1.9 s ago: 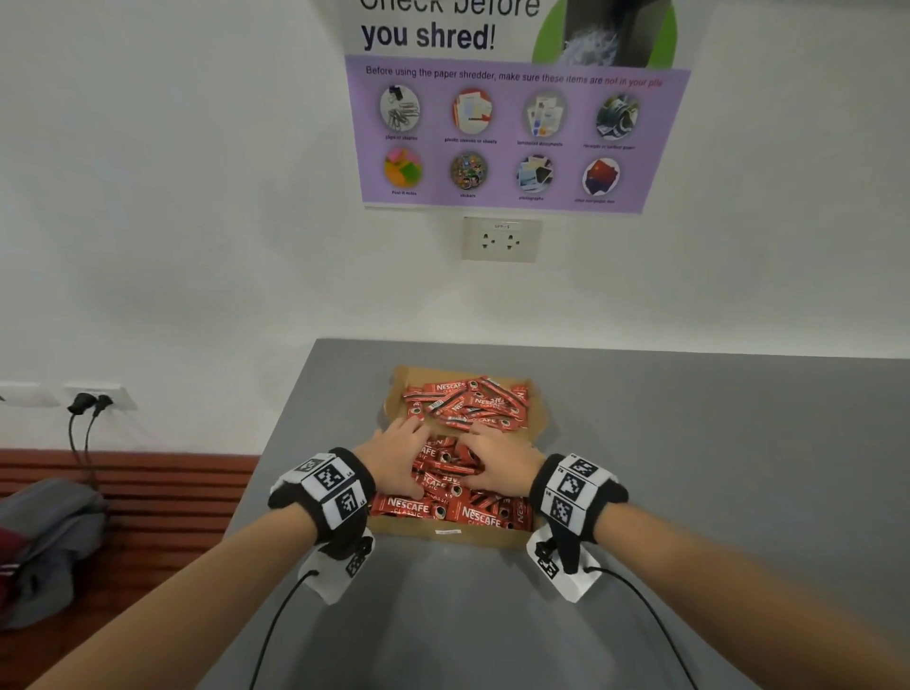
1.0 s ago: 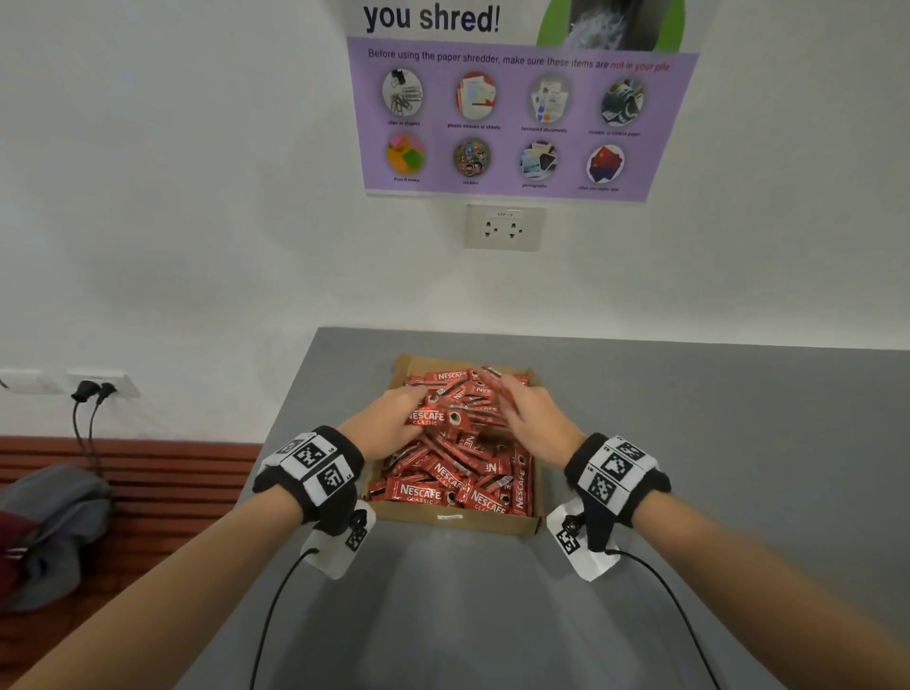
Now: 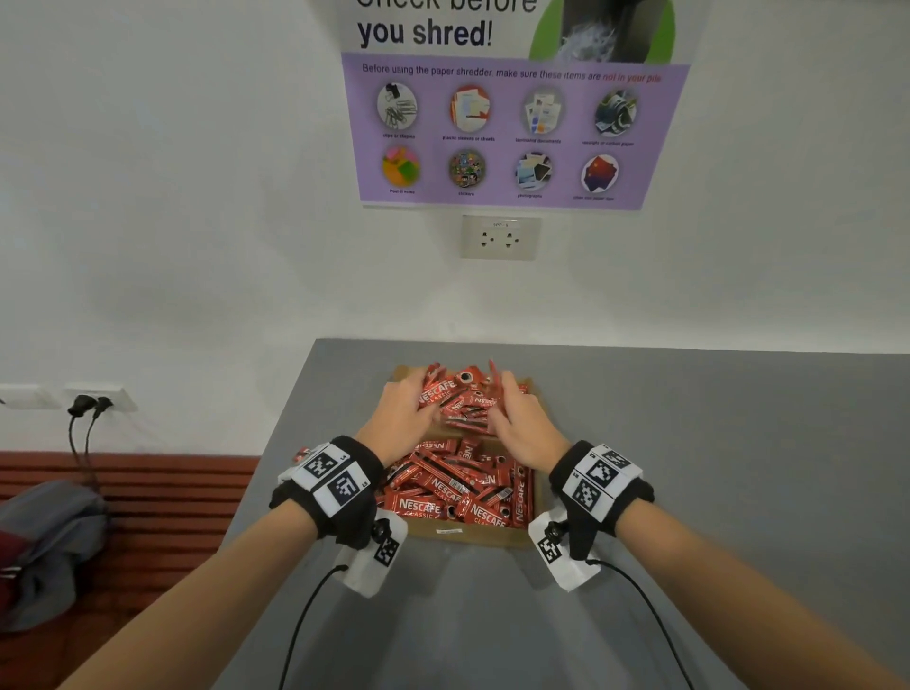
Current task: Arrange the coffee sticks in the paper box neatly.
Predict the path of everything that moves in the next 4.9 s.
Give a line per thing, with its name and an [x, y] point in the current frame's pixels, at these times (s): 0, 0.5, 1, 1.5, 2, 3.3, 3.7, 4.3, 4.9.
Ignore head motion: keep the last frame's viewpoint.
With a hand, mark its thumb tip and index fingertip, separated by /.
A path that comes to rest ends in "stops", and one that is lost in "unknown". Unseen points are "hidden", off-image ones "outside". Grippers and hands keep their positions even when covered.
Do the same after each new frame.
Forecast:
bunch of red Nescafe sticks: [461, 396] [459, 386] [462, 383] [441, 381] [429, 399] [442, 397] [455, 404] stops
single red Nescafe stick: [301, 457] [301, 457] [301, 457] [349, 468] [360, 384] hidden hidden hidden hidden
left hand: [442, 399]/[445, 378] [461, 410]/[461, 391] [472, 441]/[432, 357] [331, 474]/[345, 456] [360, 382]/[352, 385] [422, 397]/[429, 393] [387, 408]/[376, 394] [387, 429]/[386, 415] [433, 450]/[434, 437]
right hand: [484, 402]/[479, 397] [442, 385]/[446, 399] [450, 399]/[452, 396] [444, 396]/[450, 394] [428, 423]/[445, 409] [440, 393]/[459, 415] [526, 403]/[538, 409] [530, 452]/[525, 443] [445, 522]/[463, 446]

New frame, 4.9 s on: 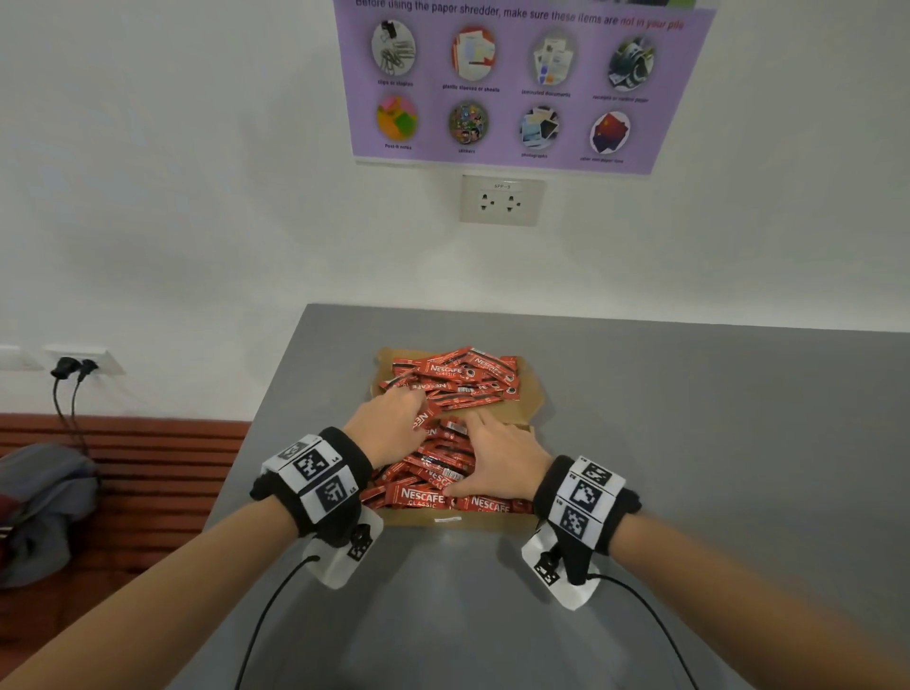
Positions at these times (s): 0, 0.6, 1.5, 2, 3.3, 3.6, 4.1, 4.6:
bundle of red Nescafe sticks: [441, 440] [441, 434] [456, 395] [473, 367] [442, 373] [435, 365] [444, 391] [441, 423]
left hand: [427, 419]/[428, 406] [425, 423]/[425, 432] [440, 381]/[435, 364] [490, 408]/[487, 365] [476, 373]/[477, 366] [439, 370]/[444, 372] [470, 401]/[461, 366] [451, 423]/[447, 403]
right hand: [438, 490]/[458, 416] [440, 478]/[459, 452] [480, 406]/[482, 403] [461, 363]/[454, 377] [443, 399]/[439, 379] [429, 433]/[442, 411] [457, 356]/[434, 347] [501, 448]/[513, 448]

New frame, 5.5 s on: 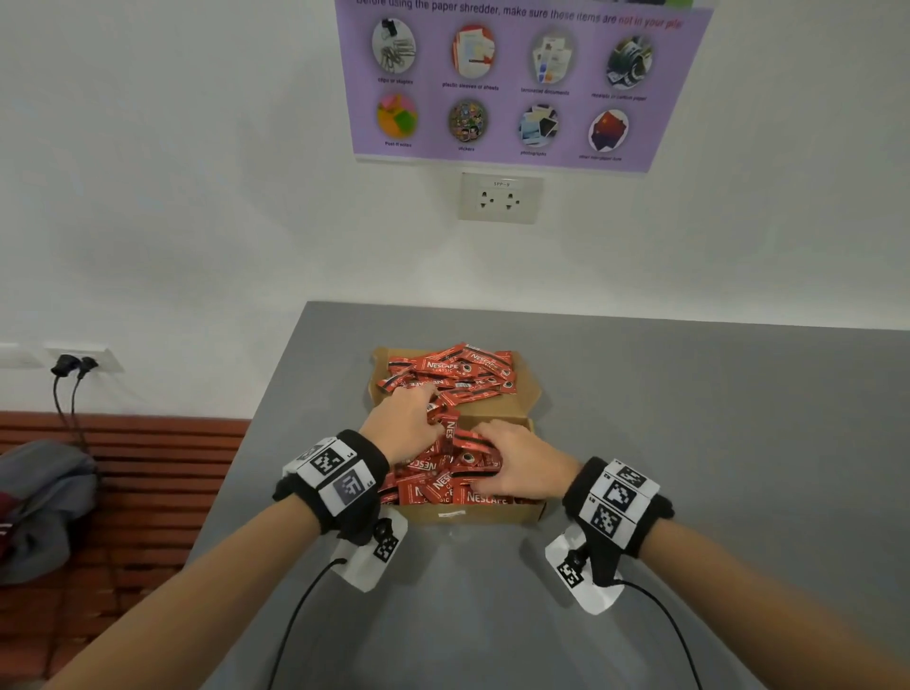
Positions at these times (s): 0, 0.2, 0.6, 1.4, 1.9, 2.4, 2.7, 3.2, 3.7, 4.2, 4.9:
bundle of red Nescafe sticks: [442, 421] [440, 419] [437, 419] [447, 398] [445, 393] [417, 387] [419, 386] [407, 386] [436, 387] [421, 397] [420, 396]
left hand: [443, 420]/[443, 400] [441, 419]/[440, 400] [437, 424]/[434, 409] [468, 364]/[456, 370] [478, 378]/[469, 373] [417, 359]/[423, 363] [428, 359]/[425, 361] [420, 362]/[415, 364] [465, 403]/[458, 391] [445, 396]/[442, 385] [450, 388]/[433, 366]
right hand: [468, 485]/[464, 449] [468, 503]/[457, 453] [453, 493]/[456, 466] [463, 410]/[453, 400] [439, 405]/[450, 362] [433, 425]/[477, 349] [433, 435]/[453, 411] [425, 473]/[438, 417] [450, 374]/[453, 334] [503, 398]/[505, 405] [465, 484]/[500, 461]

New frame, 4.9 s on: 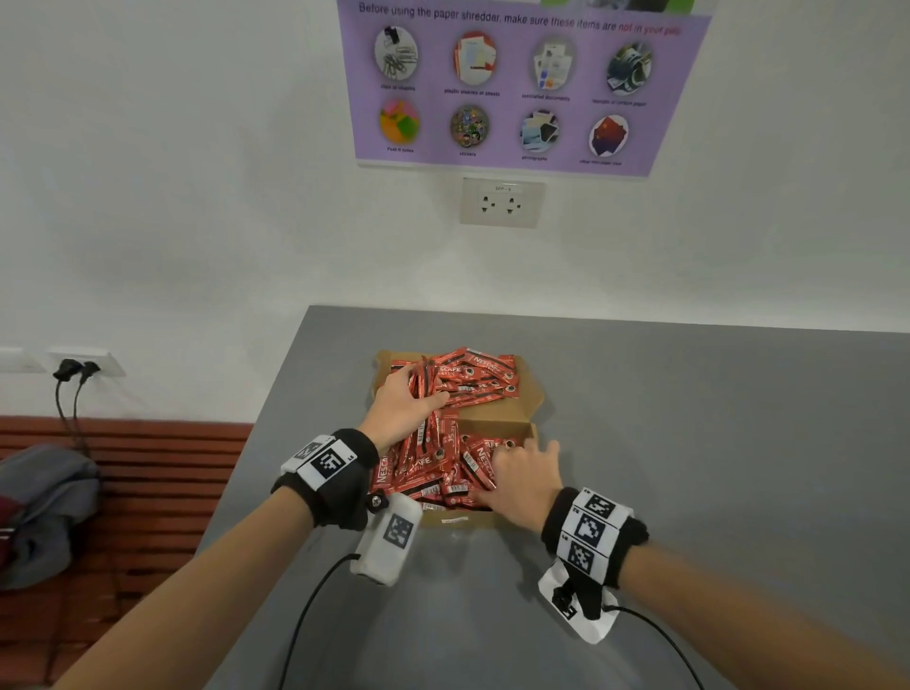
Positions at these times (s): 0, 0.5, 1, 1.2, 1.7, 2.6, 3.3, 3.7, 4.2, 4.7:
bundle of red Nescafe sticks: [422, 400] [406, 389] [391, 358] [392, 358] [391, 343] [472, 413] [435, 384] [447, 415] [436, 399] [437, 400]
small handful of red Nescafe sticks: hidden hidden hidden hidden hidden [492, 456] [477, 428] [461, 442] [494, 410] [481, 471]
left hand: [453, 391]/[436, 369] [428, 373]/[418, 360] [415, 349]/[401, 339] [418, 349]/[403, 338] [413, 335]/[399, 318] [475, 429]/[475, 424] [446, 393]/[445, 377] [452, 435]/[459, 421] [445, 414]/[448, 390] [451, 414]/[452, 387]
right hand: [468, 487]/[503, 465] [476, 436]/[480, 438] [397, 472]/[414, 441] [401, 466]/[418, 443] [395, 446]/[413, 419] [481, 478]/[508, 458] [475, 446]/[462, 426] [458, 449]/[462, 441] [501, 423]/[495, 412] [481, 509]/[480, 476]

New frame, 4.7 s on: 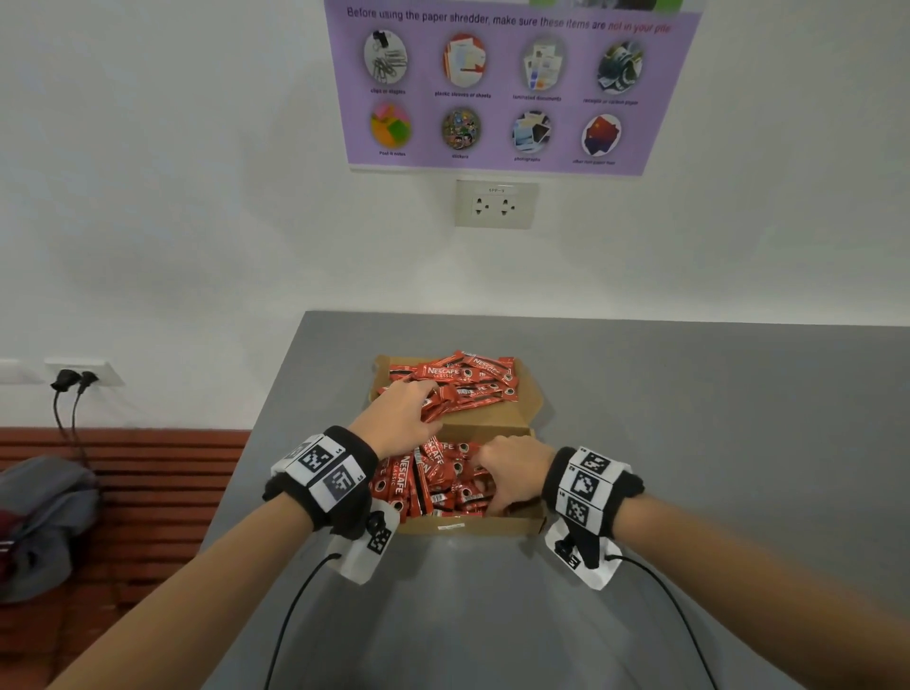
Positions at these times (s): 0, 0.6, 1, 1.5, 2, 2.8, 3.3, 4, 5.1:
bundle of red Nescafe sticks: [434, 404] [440, 406] [438, 404] [435, 405] [475, 465] [451, 461] [478, 479] [471, 483] [464, 485]
small handful of red Nescafe sticks: [479, 475] [505, 415] [480, 449] [470, 435] [502, 446] [483, 460] [500, 445] [483, 453] [475, 442]
left hand: [448, 419]/[449, 391] [446, 426]/[450, 398] [443, 419]/[441, 404] [440, 424]/[440, 406] [464, 488]/[471, 475] [447, 477]/[446, 466] [468, 501]/[463, 485] [466, 507]/[461, 492] [461, 509]/[458, 493]
right hand: [480, 514]/[479, 480] [503, 421]/[497, 432] [483, 466]/[492, 468] [464, 449]/[465, 438] [497, 461]/[514, 449] [467, 488]/[492, 466] [488, 463]/[505, 440] [487, 459]/[493, 450] [492, 438]/[491, 444]

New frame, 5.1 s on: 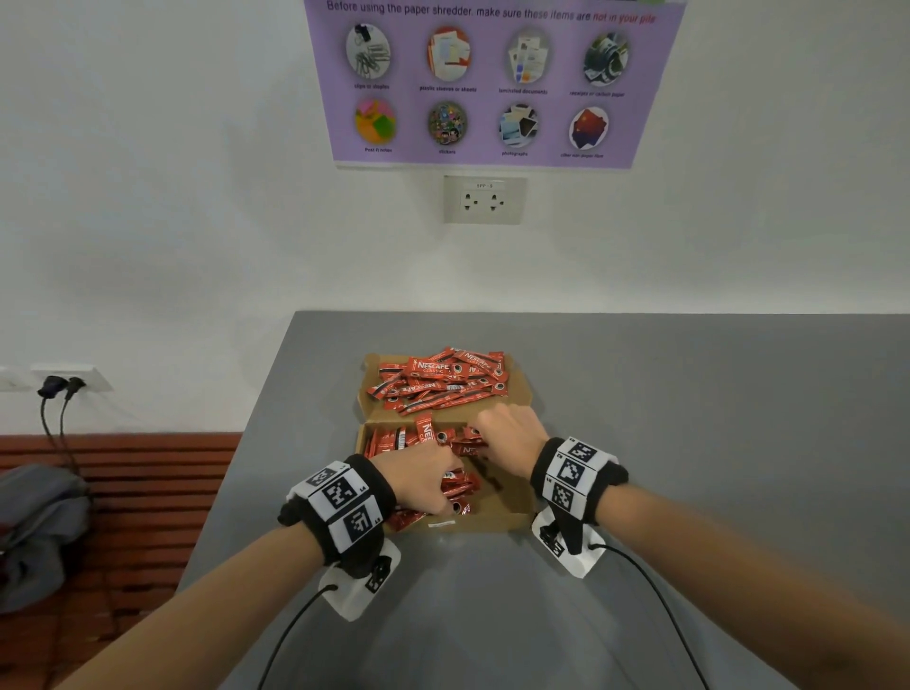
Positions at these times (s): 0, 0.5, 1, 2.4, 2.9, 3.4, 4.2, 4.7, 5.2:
bundle of red Nescafe sticks: [458, 482] [459, 435] [444, 445] [457, 418] [460, 427] [479, 413] [478, 423] [477, 418] [470, 414]
small handful of red Nescafe sticks: [468, 440] [480, 442] [490, 452] [492, 443] [491, 438] [497, 427] [498, 430] [504, 422] [504, 425]
left hand: [455, 507]/[452, 491] [454, 457]/[478, 415] [436, 463]/[448, 433] [452, 438]/[454, 414] [454, 445]/[449, 427] [466, 421]/[471, 402] [466, 432]/[465, 414] [460, 427]/[464, 408] [458, 426]/[462, 398]
right hand: [485, 434]/[484, 440] [483, 443]/[486, 433] [497, 468]/[511, 449] [496, 452]/[505, 440] [509, 429]/[508, 435] [510, 427]/[508, 430] [505, 436]/[507, 435] [507, 427]/[511, 418] [499, 431]/[511, 421]

